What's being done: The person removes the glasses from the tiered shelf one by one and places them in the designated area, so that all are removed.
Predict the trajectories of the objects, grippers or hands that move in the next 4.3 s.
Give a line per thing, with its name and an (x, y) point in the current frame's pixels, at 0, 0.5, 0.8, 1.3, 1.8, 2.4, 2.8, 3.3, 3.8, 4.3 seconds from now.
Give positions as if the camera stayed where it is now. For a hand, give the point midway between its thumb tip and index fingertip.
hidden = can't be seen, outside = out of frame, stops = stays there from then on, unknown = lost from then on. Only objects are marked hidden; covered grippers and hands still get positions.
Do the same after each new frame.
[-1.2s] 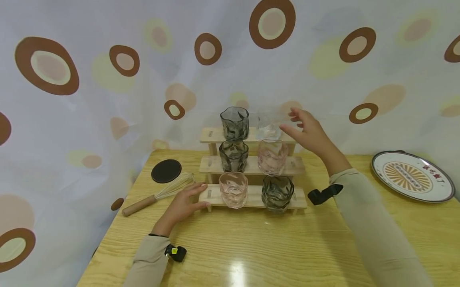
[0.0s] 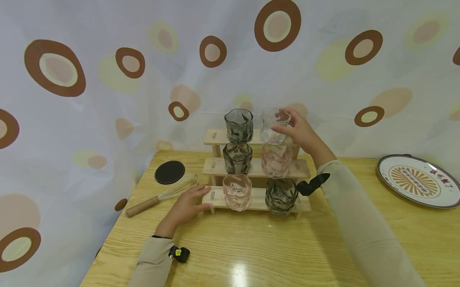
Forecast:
clear glass: (274, 127) (277, 127) (291, 123) (318, 124) (334, 143) (323, 165) (323, 169) stops
right hand: (278, 119) (280, 119) (292, 116) (323, 116) (338, 137) (327, 158) (328, 160) (329, 162) (328, 162) (341, 155)

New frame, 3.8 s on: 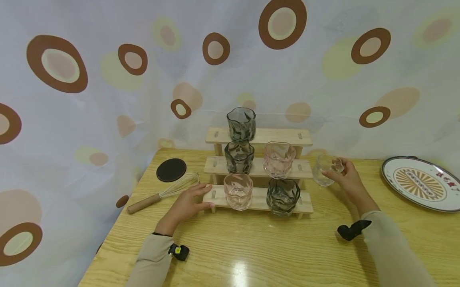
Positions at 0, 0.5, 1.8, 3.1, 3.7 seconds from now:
right hand: (331, 162) (344, 156) (272, 112) (245, 117) (248, 116)

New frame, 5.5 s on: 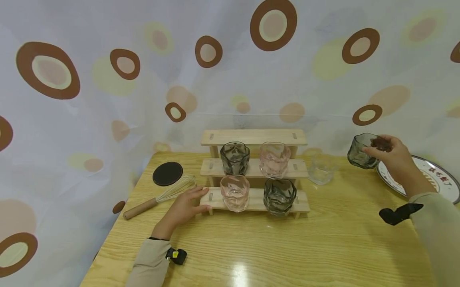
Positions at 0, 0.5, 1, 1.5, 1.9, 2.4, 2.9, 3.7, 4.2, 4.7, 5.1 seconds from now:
dark grey glass: (365, 151) (356, 167) (352, 169) (351, 170) (352, 171) (356, 171) stops
right hand: (369, 141) (359, 160) (354, 165) (353, 166) (356, 163) (365, 157) (353, 149) (295, 150) (282, 151) (280, 151) (288, 150)

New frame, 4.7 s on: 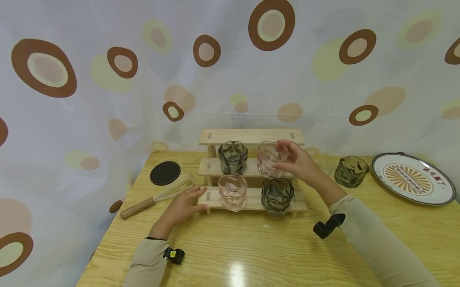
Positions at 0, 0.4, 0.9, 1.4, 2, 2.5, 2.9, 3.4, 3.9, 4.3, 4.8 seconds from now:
pink glass: (272, 159) (280, 157) (317, 160) (325, 175) (325, 191) (325, 193) (325, 193) (325, 194) (331, 193) stops
right hand: (278, 151) (286, 149) (322, 150) (332, 171) (330, 185) (330, 188) (330, 188) (337, 183) (335, 165) (311, 153) (262, 147)

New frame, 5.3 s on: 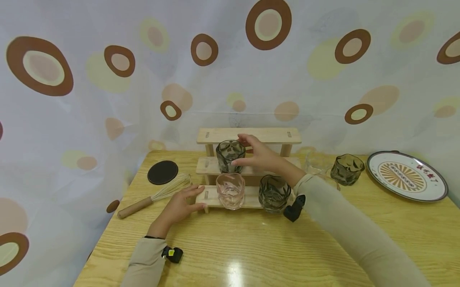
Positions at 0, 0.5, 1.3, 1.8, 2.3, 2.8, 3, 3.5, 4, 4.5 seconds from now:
dark grey glass: (230, 156) (231, 156) (231, 156) (247, 145) (304, 139) (362, 158) (370, 169) (364, 190) (360, 195) (360, 195)
right hand: (240, 148) (237, 149) (234, 150) (251, 138) (307, 130) (365, 149) (371, 161) (366, 182) (361, 187) (360, 187)

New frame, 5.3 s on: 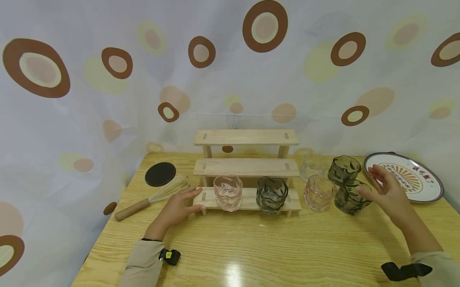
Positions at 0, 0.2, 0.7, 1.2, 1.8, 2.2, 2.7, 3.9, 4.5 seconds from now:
dark grey glass: (272, 195) (272, 195) (272, 195) (272, 194) (272, 194) (275, 195) (321, 186) (397, 206) (396, 211)
right hand: (367, 173) (357, 170) (304, 176) (278, 185) (274, 187) (277, 188) (324, 179) (398, 200) (394, 203)

